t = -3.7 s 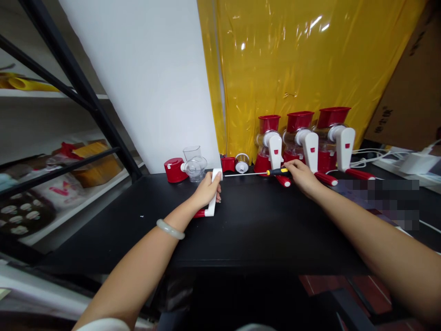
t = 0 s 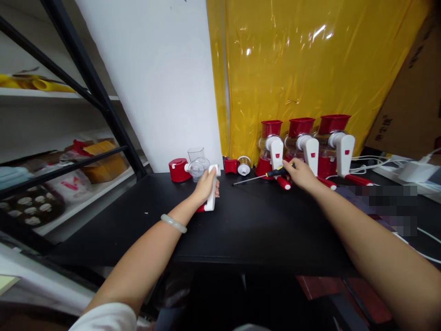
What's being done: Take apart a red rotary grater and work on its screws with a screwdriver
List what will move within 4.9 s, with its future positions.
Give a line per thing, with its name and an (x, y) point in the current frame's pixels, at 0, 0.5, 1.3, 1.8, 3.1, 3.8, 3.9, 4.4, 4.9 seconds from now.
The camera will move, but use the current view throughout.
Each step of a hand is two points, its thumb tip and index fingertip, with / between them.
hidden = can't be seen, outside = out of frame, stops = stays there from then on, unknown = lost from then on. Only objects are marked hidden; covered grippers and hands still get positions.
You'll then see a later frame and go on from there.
white crank handle with red grip: (211, 190) (210, 185) (209, 182) (204, 174) (204, 175) (204, 175) (204, 175) (211, 182) (215, 196)
black and yellow screwdriver: (264, 177) (257, 166) (259, 165) (260, 169) (261, 169) (261, 169) (261, 169) (263, 165) (262, 169)
left hand: (217, 167)/(216, 175) (205, 162)/(217, 171) (206, 168)/(212, 169) (206, 184)/(202, 165) (206, 186)/(201, 167) (206, 186)/(201, 167) (206, 185)/(202, 167) (216, 170)/(215, 170) (222, 172)/(220, 179)
right hand: (282, 162)/(288, 170) (294, 152)/(294, 160) (294, 154)/(295, 158) (299, 153)/(295, 159) (302, 153)/(297, 158) (302, 153)/(298, 158) (302, 153)/(299, 156) (300, 150)/(292, 157) (291, 154)/(290, 159)

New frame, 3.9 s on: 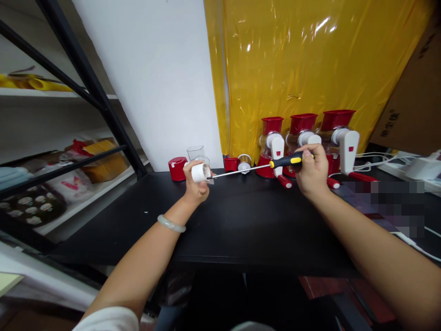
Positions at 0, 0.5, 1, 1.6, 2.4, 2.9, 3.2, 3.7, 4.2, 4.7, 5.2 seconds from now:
white crank handle with red grip: (203, 174) (210, 181) (215, 195) stops
left hand: (204, 183)/(200, 165) (215, 168)/(214, 168) (222, 170)/(219, 177) stops
right hand: (304, 150)/(300, 153) (301, 147)/(293, 154) (293, 151)/(291, 157) (288, 154)/(288, 161) (294, 150)/(288, 162) (287, 157)/(285, 160) (289, 153)/(285, 165) (286, 158)/(286, 158) (285, 155)/(285, 159) (290, 152)/(286, 161) (283, 160)/(283, 159)

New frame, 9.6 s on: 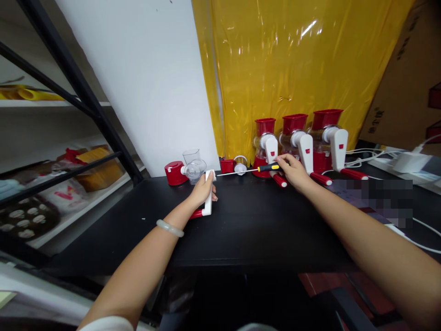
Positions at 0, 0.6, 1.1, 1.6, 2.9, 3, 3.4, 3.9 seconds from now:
white crank handle with red grip: (208, 195) (210, 197) (210, 197) (210, 195) (203, 176) (201, 176) (199, 178) (205, 178)
left hand: (213, 171)/(213, 179) (215, 173)/(215, 180) (215, 172)/(215, 179) (215, 170)/(215, 178) (197, 175)/(201, 165) (196, 174)/(196, 165) (202, 176)/(193, 166) (206, 173)/(205, 167)
right hand: (275, 158)/(275, 162) (286, 151)/(279, 163) (284, 153)/(279, 162) (283, 153)/(280, 160) (289, 151)/(288, 157) (290, 151)/(288, 158) (287, 154)/(288, 155) (287, 149)/(285, 159)

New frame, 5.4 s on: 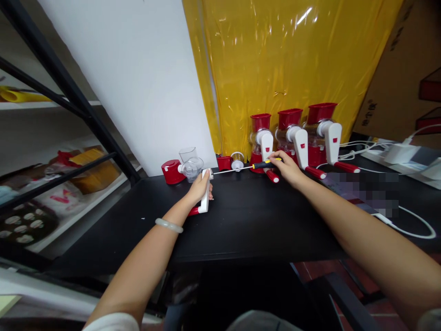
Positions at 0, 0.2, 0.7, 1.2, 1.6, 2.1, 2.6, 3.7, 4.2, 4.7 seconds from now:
right hand: (269, 157)/(269, 159) (273, 152)/(272, 160) (274, 151)/(272, 157) (271, 155)/(272, 155) (275, 150)/(273, 160) (278, 147)/(274, 160) (274, 150)/(272, 157) (271, 153)/(273, 162) (275, 150)/(273, 162) (271, 154)/(272, 158)

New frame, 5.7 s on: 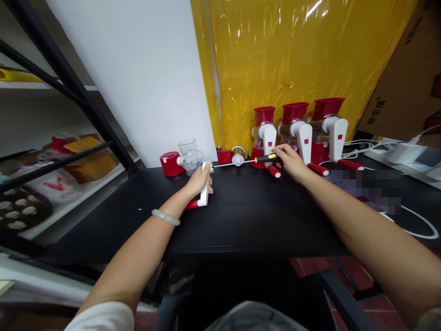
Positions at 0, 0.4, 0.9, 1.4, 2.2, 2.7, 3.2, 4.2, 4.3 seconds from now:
white crank handle with red grip: (205, 187) (204, 187) (204, 187) (204, 186) (204, 186) (204, 185) (202, 181) (188, 164) (187, 163)
left hand: (209, 163)/(210, 170) (210, 163)/(210, 170) (209, 162)/(210, 170) (210, 162)/(209, 170) (211, 162)/(210, 170) (209, 158)/(211, 169) (203, 154)/(210, 169) (175, 160)/(181, 148) (175, 162)/(178, 148)
right hand: (273, 149)/(273, 152) (278, 145)/(274, 157) (271, 151)/(272, 151) (273, 148)/(273, 156) (273, 148)/(271, 152) (275, 146)/(275, 150) (286, 143)/(279, 147) (278, 166)/(271, 159) (275, 160)/(270, 157)

